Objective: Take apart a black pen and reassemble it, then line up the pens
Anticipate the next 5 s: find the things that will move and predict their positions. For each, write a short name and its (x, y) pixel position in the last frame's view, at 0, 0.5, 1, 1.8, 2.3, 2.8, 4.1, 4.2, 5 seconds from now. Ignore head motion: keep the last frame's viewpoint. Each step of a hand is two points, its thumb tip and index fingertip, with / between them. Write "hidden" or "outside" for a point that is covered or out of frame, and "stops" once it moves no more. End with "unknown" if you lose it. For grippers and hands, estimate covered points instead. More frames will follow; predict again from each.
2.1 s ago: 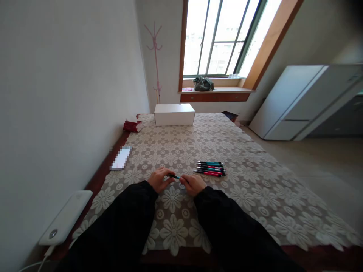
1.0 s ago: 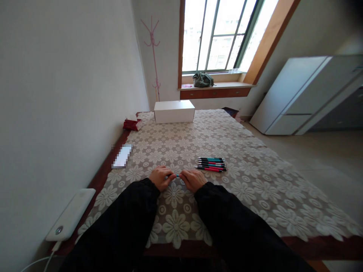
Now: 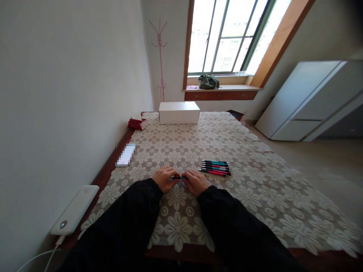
teal and black pen barrel: (184, 178) (185, 178) (183, 178) (188, 175) hidden hidden (191, 176) stops
black pen grip with tip: (175, 178) (175, 178) (173, 178) (167, 175) (168, 176) (173, 176) hidden hidden (171, 171)
thin white pen refill: hidden hidden hidden (177, 174) (177, 175) (180, 176) hidden hidden (183, 181)
left hand: (179, 181)/(179, 178) (179, 180)/(179, 180) (179, 179)/(178, 181) (169, 175)/(172, 175) (172, 177)/(173, 177) (176, 179)/(177, 176) (174, 178)/(174, 178) (173, 178)/(172, 177) (170, 180)/(170, 178)

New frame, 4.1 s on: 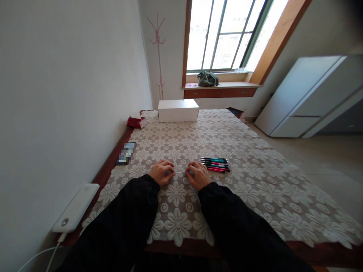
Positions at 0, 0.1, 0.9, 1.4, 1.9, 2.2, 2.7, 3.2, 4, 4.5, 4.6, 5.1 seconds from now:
left hand: (174, 175)/(173, 175) (173, 175)/(172, 175) (170, 177)/(170, 175) (166, 171)/(170, 168) stops
right hand: (187, 172)/(186, 173) (188, 172)/(186, 173) (188, 175)/(187, 175) (190, 172)/(188, 171) (188, 173)/(187, 174) (188, 171)/(186, 172) (191, 169)/(191, 170) (191, 169)/(193, 170) (200, 166)/(202, 166) (196, 166)/(200, 169) (193, 168)/(196, 170) (191, 172)/(191, 174)

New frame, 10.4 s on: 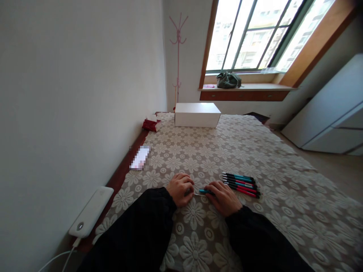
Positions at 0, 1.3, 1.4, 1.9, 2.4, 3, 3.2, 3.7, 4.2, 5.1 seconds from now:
teal and black pen barrel: (206, 192) (206, 191) (206, 191) (207, 191) (207, 192) (207, 192) (206, 192) (205, 192) (204, 196) (216, 192)
left hand: (193, 196)/(193, 195) (193, 198)/(194, 196) (193, 198)/(194, 197) (181, 196)/(190, 192) (180, 196)/(191, 191) (187, 200)/(199, 198) (188, 201)/(200, 197) (193, 201)/(202, 194) (200, 200)/(203, 191) (176, 183)/(187, 177)
right hand: (207, 194)/(204, 191) (208, 191)/(205, 192) (208, 191)/(205, 192) (210, 191)/(205, 191) (210, 190)/(205, 190) (208, 191)/(205, 191) (208, 192)/(205, 192) (208, 191)/(204, 192) (202, 201)/(200, 197) (215, 192)/(214, 182)

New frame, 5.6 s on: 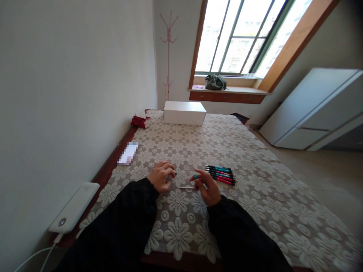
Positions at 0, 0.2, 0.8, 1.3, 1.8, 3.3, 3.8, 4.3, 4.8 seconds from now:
teal and black pen barrel: (197, 178) (197, 180) (198, 179) (197, 183) (194, 188) stops
left hand: (168, 182)/(174, 179) (170, 184)/(172, 180) (169, 183)/(171, 182) (171, 184)/(172, 184) (172, 185)/(173, 185) (175, 184)/(175, 185) (174, 184)/(175, 185) (176, 185)/(177, 186) (180, 183)/(181, 180)
right hand: (196, 180)/(194, 171) (196, 181)/(193, 174) (198, 180)/(195, 173) (192, 181)/(187, 180) (187, 189)/(187, 189) (189, 186)/(188, 187) stops

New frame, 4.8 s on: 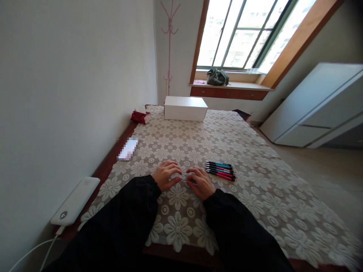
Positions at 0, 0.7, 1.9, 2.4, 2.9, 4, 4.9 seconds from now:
black pen grip with tip: hidden (176, 173) (176, 174) (178, 177) (176, 171) (178, 174) (181, 179)
right hand: (188, 181)/(187, 182) (191, 178)/(190, 179) (191, 178)/(190, 180) (189, 179)/(189, 180) (191, 176)/(191, 173) (191, 177)/(192, 181) (188, 180)/(190, 184)

